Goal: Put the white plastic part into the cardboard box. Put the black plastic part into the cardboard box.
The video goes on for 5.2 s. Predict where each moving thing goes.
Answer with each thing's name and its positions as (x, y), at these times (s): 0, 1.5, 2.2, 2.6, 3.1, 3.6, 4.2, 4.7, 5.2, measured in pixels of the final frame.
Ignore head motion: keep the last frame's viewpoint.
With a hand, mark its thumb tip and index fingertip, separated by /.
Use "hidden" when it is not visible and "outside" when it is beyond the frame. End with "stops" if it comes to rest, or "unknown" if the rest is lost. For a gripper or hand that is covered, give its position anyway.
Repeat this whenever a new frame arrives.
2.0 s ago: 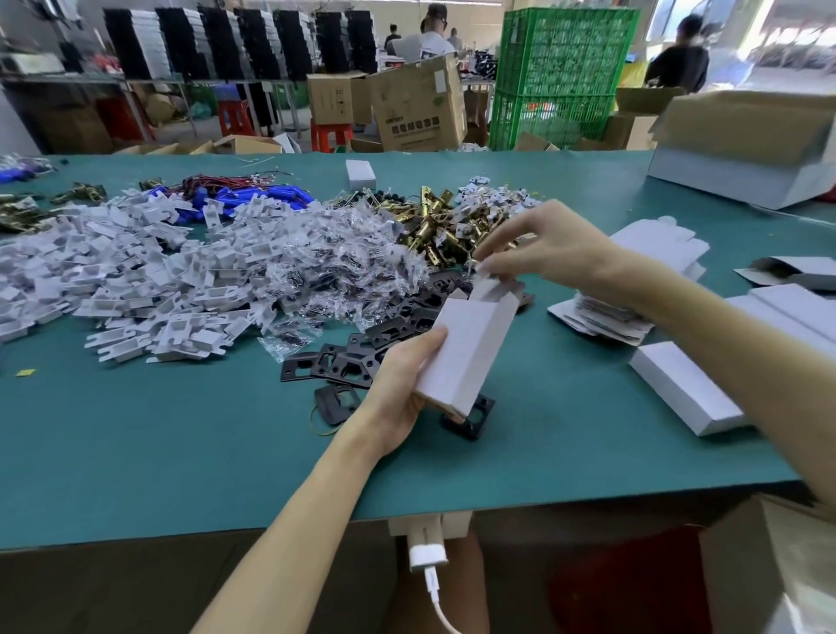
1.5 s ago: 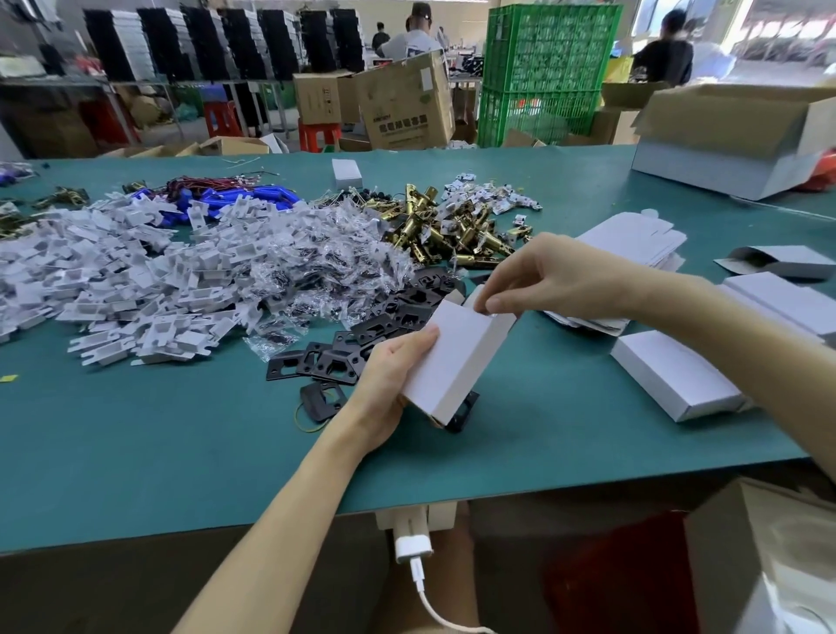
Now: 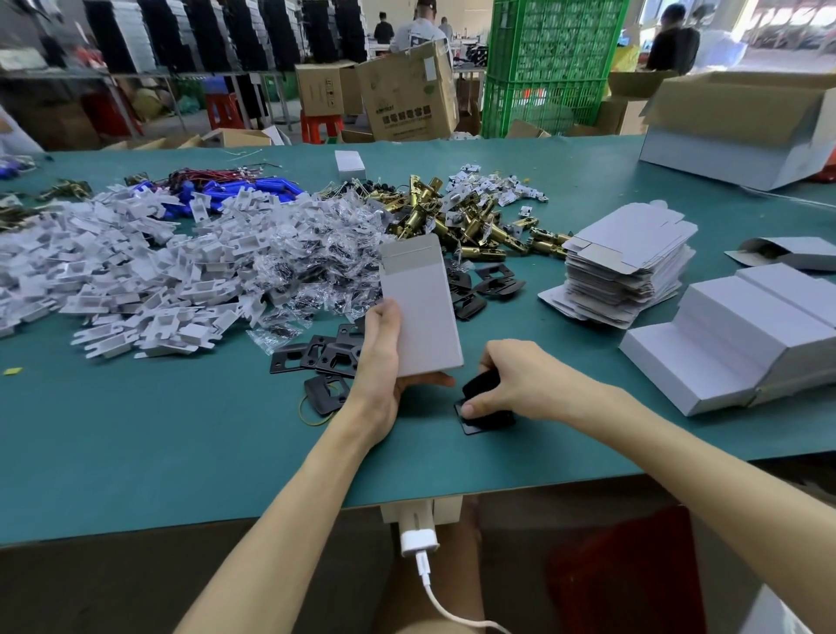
white cardboard box: (423, 314) (457, 333) (451, 333) (450, 333) (433, 317) (443, 319) (447, 295) (445, 312) (443, 328)
black plastic plate: (483, 393) (464, 268) hidden hidden hidden hidden hidden hidden hidden
small clear accessory bag: hidden hidden hidden hidden hidden hidden hidden (309, 275) (339, 245)
left hand: (395, 300)/(409, 308) (448, 319)/(445, 311) (446, 320)/(445, 313) (445, 318)/(444, 313) (435, 315)/(435, 315) (453, 332)/(444, 317) (445, 346)/(445, 339) unknown
right hand: (457, 414)/(487, 378) (482, 257)/(456, 256) (461, 270)/(446, 285) (429, 282)/(440, 299) (455, 252)/(452, 237) (454, 293)/(444, 289) (349, 281)/(340, 259) (324, 313)/(311, 310) (340, 234)/(340, 234)

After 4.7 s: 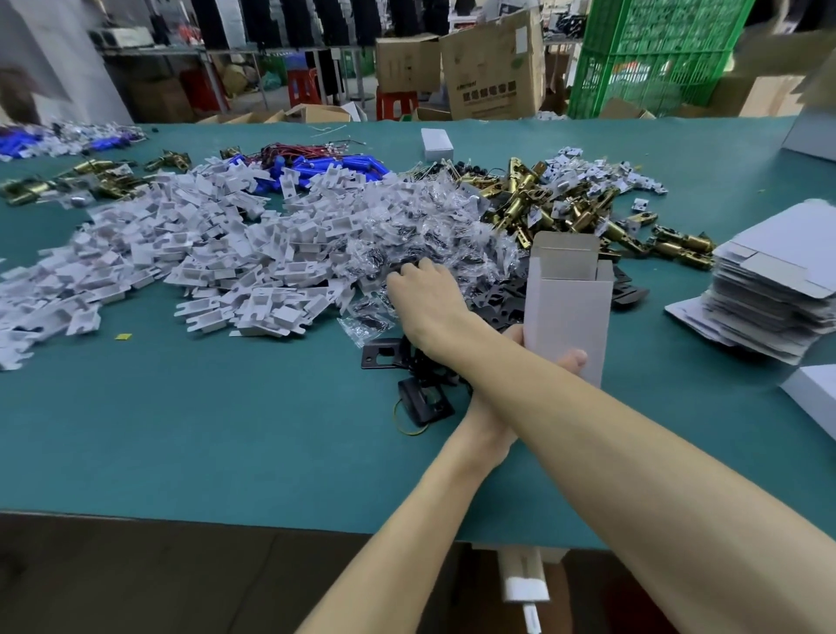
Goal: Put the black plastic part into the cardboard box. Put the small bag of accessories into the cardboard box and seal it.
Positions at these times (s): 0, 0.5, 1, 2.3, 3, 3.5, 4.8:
white cardboard box: (568, 324) (562, 342) (561, 330) (586, 383) (580, 397) (592, 397) (606, 406)
small clear accessory bag: (406, 265) (459, 238) (557, 269) hidden hidden hidden hidden
right hand: (419, 308)/(404, 303) (463, 226)/(461, 225) (571, 263)/(565, 264) (614, 331)/(614, 324) (607, 339)/(607, 344) (613, 336)/(605, 339) (618, 336)/(609, 342)

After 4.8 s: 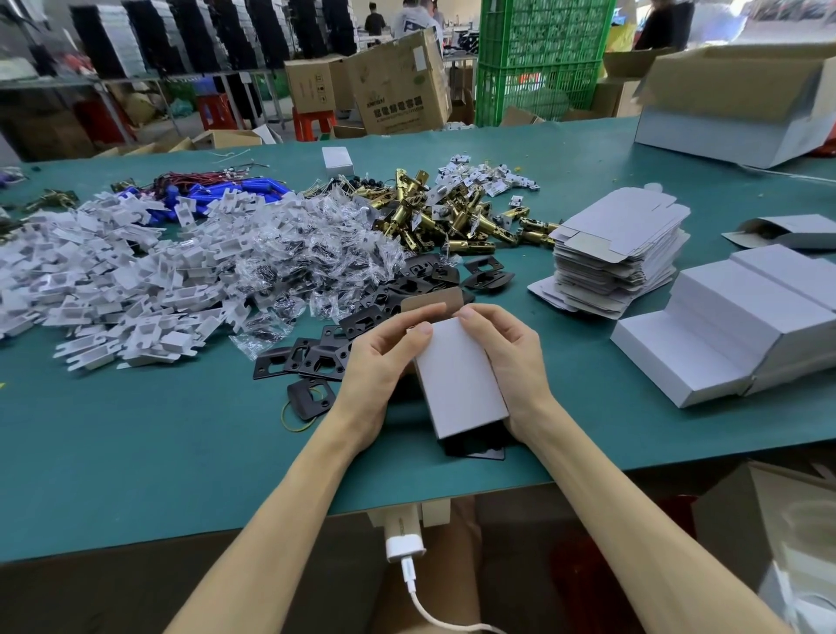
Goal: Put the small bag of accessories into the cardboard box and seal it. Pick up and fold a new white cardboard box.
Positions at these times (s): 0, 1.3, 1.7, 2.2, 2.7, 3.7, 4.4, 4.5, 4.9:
white cardboard box: (460, 375) (453, 343) (456, 341) (459, 344) (456, 355) (645, 367) (666, 357) stops
left hand: (428, 328)/(441, 312) (400, 315)/(417, 312) (409, 311)/(419, 294) (426, 325)/(427, 286) (430, 329)/(435, 314) (429, 339)/(452, 345) stops
right hand: (461, 314)/(457, 320) (467, 309)/(468, 318) (468, 309)/(470, 320) (470, 306)/(473, 324) (419, 369)/(439, 300) (547, 353)/(536, 314) (560, 353)/(546, 331) (560, 327)/(548, 305) (586, 262)/(602, 243)

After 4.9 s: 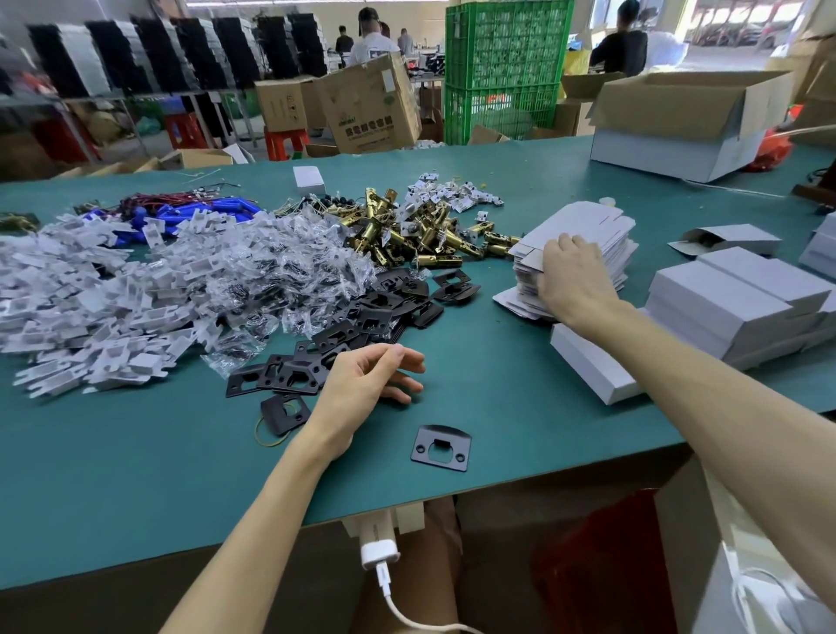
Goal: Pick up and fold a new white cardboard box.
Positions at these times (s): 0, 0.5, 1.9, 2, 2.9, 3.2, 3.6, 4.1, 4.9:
white folding box blank: (576, 231) (411, 284) (339, 327) (341, 327) (351, 334) (391, 327) (392, 340) (392, 355) (401, 371)
left hand: (397, 349)/(418, 360) (344, 313)/(393, 319) (345, 320)/(381, 303) (348, 320)/(384, 304) (361, 323)/(370, 316) (363, 322)/(386, 326) (371, 339)/(382, 335) (375, 338)/(378, 324) (385, 340)/(385, 321)
right hand: (543, 273)/(557, 254) (456, 313)/(418, 284) (393, 374)/(387, 347) (390, 373)/(388, 347) (377, 346)/(370, 361) (415, 338)/(401, 363) (421, 337)/(399, 347) (417, 334)/(398, 338) (418, 331)/(421, 313)

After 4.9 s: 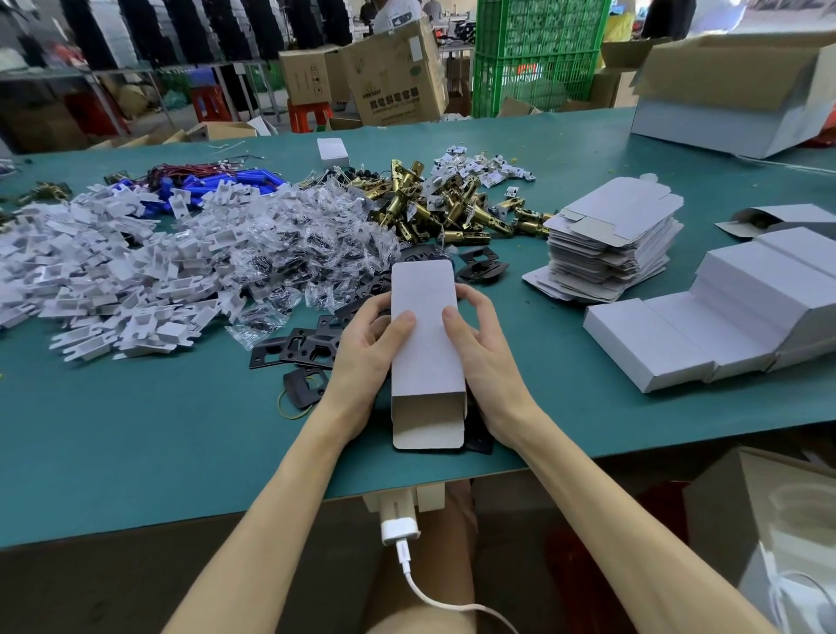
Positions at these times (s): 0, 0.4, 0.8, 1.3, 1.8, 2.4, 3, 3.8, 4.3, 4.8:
white folding box blank: (426, 349) (427, 368) (432, 372) (435, 375) (342, 316) (419, 305) (436, 304) (443, 296) (441, 301) (442, 303)
left hand: (410, 316)/(410, 297) (401, 306)/(408, 321) (395, 303)/(408, 327) (403, 306)/(424, 322) (274, 291)/(290, 285) (405, 304)/(422, 293) (413, 303)/(440, 298) (413, 303)/(417, 295) (401, 320)/(409, 304) (403, 317)/(410, 298)
right hand: (445, 308)/(449, 289) (441, 316)/(439, 318) (441, 317)/(435, 320) (439, 315)/(429, 319) (435, 321)/(425, 336) (463, 294)/(465, 282) (470, 291)/(449, 280) (454, 311)/(470, 295) (437, 324)/(469, 277) (445, 324)/(475, 279)

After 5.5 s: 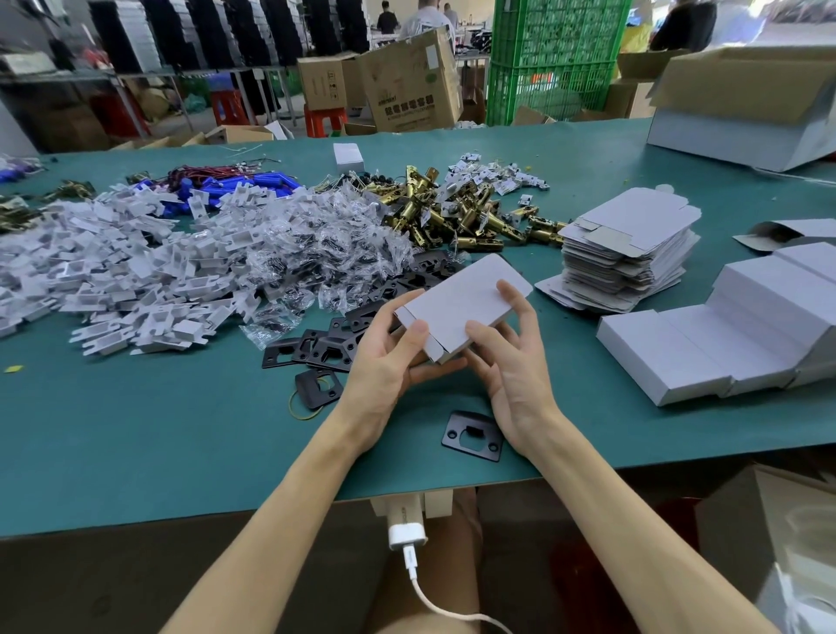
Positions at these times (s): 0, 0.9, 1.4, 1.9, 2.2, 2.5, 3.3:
white folding box blank: (460, 307) (465, 305) (466, 305) (463, 299) (459, 300) (450, 303) (483, 317)
left hand: (424, 321)/(423, 299) (422, 315)/(411, 286) (427, 328)/(398, 277) (426, 318)/(400, 278) (425, 319)/(408, 280) (413, 313)/(396, 292) (424, 317)/(432, 304)
right hand: (465, 323)/(492, 284) (464, 322)/(495, 286) (462, 323)/(492, 289) (454, 323)/(485, 290) (452, 323)/(481, 296) (445, 324)/(474, 292) (457, 319)/(478, 302)

